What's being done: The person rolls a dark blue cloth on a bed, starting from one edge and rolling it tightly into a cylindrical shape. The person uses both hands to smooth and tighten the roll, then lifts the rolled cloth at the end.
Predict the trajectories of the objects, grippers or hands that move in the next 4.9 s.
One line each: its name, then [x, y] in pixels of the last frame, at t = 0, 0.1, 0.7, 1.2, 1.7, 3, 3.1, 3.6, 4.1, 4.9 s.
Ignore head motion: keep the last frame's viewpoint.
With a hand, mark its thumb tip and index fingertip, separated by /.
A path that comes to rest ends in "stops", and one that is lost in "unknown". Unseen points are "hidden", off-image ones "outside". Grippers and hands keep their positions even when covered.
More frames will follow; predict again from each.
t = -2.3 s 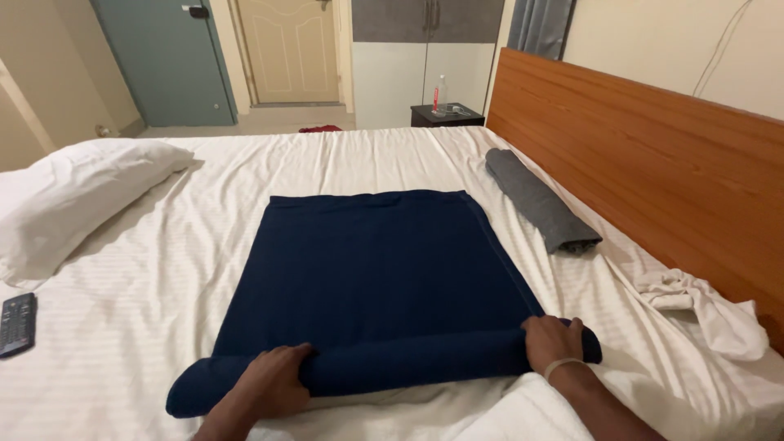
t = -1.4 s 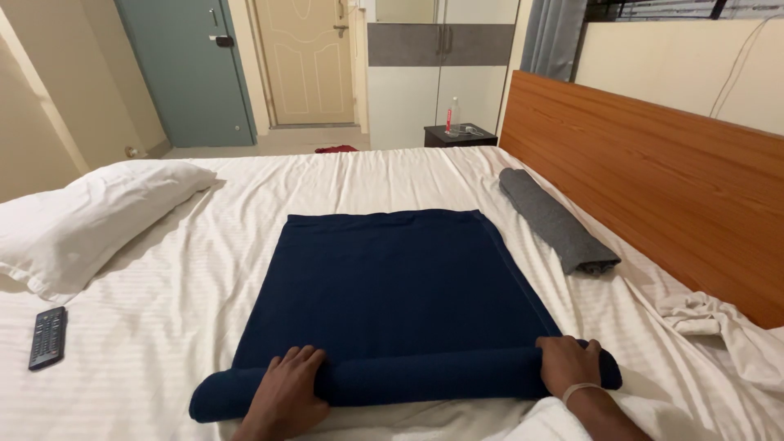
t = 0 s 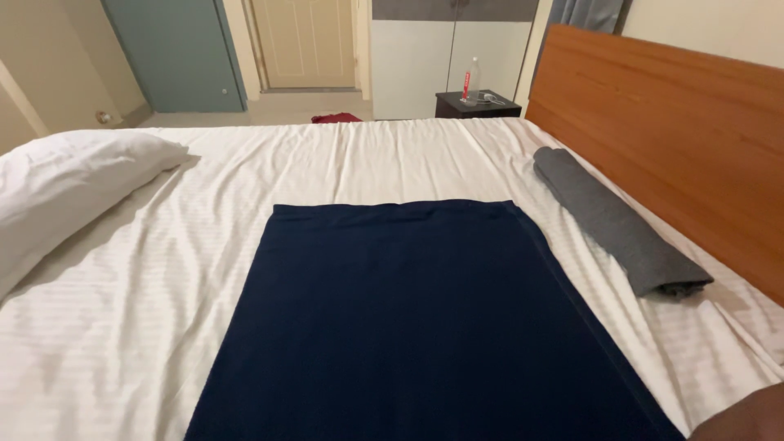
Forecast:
dark blue cloth: [410, 336] [410, 334] [407, 333] [406, 345] [405, 372] [412, 396] [408, 396] [406, 395] [407, 393] [416, 401]

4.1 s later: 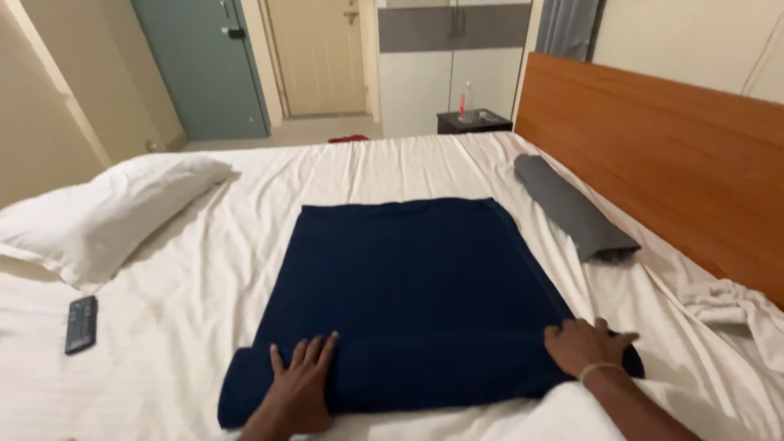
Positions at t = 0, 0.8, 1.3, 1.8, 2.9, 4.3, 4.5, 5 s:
dark blue cloth: [412, 309] [416, 302] [406, 308] [410, 306] [418, 298] [410, 295] stops
left hand: [328, 420]/[328, 332] [359, 418]/[362, 334] [349, 419]/[343, 340] [327, 404]/[345, 340] [263, 385]/[269, 344] [246, 364]/[250, 362] [236, 353]/[245, 358] [256, 349]/[247, 356]
right hand: [552, 327]/[564, 339] [400, 371]/[405, 331] [563, 347]/[552, 314] [522, 377]/[489, 338] [570, 366]/[547, 332] [600, 354]/[593, 323] [610, 353]/[603, 328] [592, 338]/[597, 323]

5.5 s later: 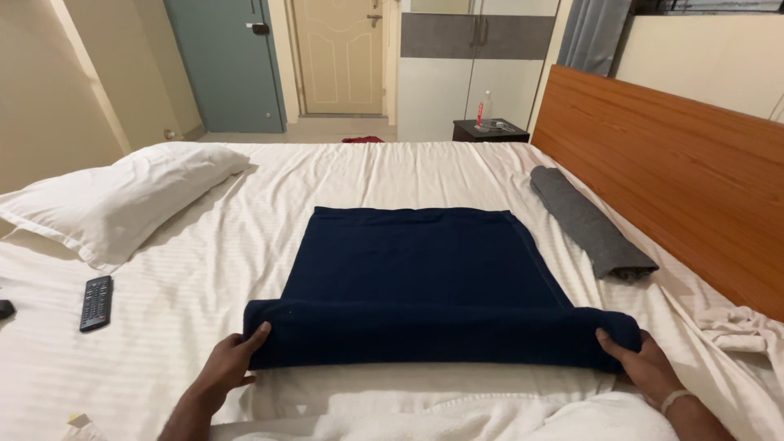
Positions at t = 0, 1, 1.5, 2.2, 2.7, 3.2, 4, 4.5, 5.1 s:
dark blue cloth: [426, 292] [421, 301] [422, 307] [424, 302] [425, 305] stops
left hand: [265, 325]/[255, 347] [255, 320]/[245, 353] [254, 331]/[241, 373] [346, 403]/[362, 321] [297, 396]/[286, 322] [293, 390]/[303, 322] [300, 391]/[305, 325] [292, 392]/[304, 325] [292, 389]/[303, 324]
right hand: [601, 333]/[611, 335] [589, 327]/[614, 340] [592, 333]/[621, 342] [425, 391]/[419, 319] [570, 387]/[568, 329] [563, 392]/[562, 332] [567, 391]/[564, 332] [566, 386]/[543, 327] [566, 385]/[542, 328]

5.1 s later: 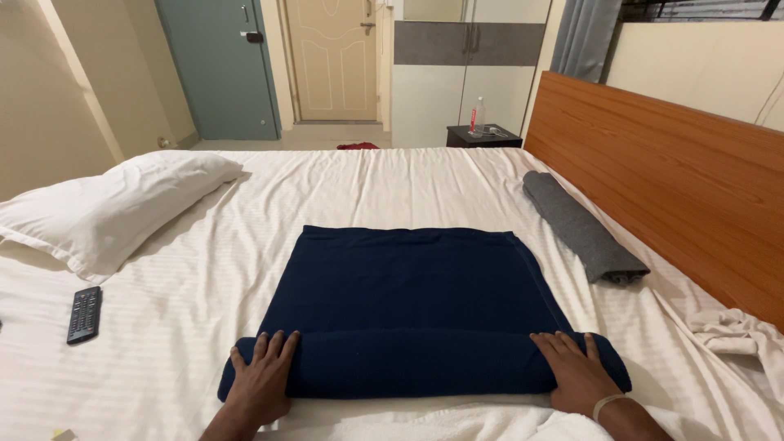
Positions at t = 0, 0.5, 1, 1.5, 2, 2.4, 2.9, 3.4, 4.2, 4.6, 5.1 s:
left hand: [283, 399]/[294, 333] [265, 394]/[289, 346] [289, 413]/[291, 354] [285, 408]/[289, 353] [284, 409]/[290, 354] [285, 408]/[292, 354] [287, 408]/[290, 354] [275, 392]/[290, 358] [275, 394]/[288, 354] [276, 394]/[288, 352] [260, 391]/[279, 370]
right hand: [559, 392]/[535, 334] [575, 385]/[547, 346] [568, 388]/[544, 353] [568, 388]/[543, 349] [569, 388]/[544, 351] [569, 390]/[543, 353] [568, 388]/[544, 353] [571, 391]/[549, 354] [569, 389]/[547, 350] [572, 392]/[547, 351] [588, 381]/[551, 357]

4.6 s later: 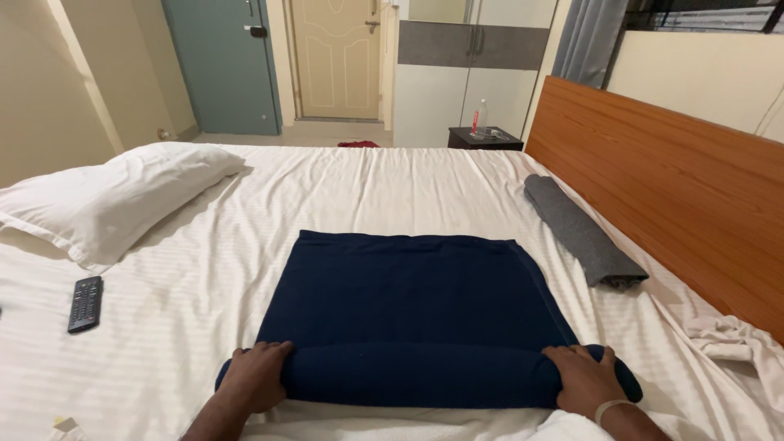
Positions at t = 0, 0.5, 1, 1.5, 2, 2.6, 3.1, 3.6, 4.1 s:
dark blue cloth: [416, 323] [413, 323] [416, 318] [418, 314] [419, 310] [414, 300] [417, 323] [415, 325] [410, 329]
left hand: [277, 386]/[289, 345] [261, 384]/[279, 363] [250, 362]/[251, 363] [256, 333]/[240, 359] [254, 327]/[235, 356] [264, 312]/[241, 330] [247, 336]/[241, 345] [275, 329]/[262, 314] [347, 323]/[326, 309]
right hand: [569, 391]/[546, 351] [586, 380]/[549, 357] [582, 367]/[559, 354] [576, 349]/[571, 332] [596, 344]/[581, 353] [562, 307]/[577, 332] [577, 333]/[585, 346] [536, 316]/[539, 297] [460, 324]/[470, 314]

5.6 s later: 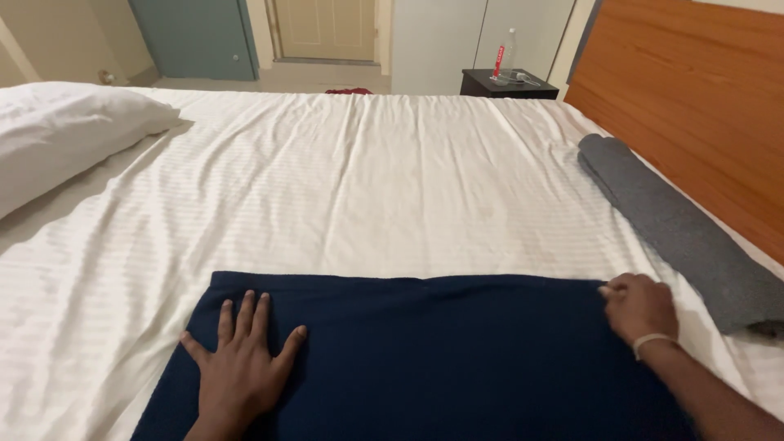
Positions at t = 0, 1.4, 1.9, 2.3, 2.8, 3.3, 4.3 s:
dark blue cloth: [416, 374] [425, 387] outside outside outside outside outside
left hand: [301, 331]/[258, 298] outside/[298, 412] outside outside outside outside outside
right hand: [603, 292]/[609, 292] outside/[533, 430] outside outside outside outside outside

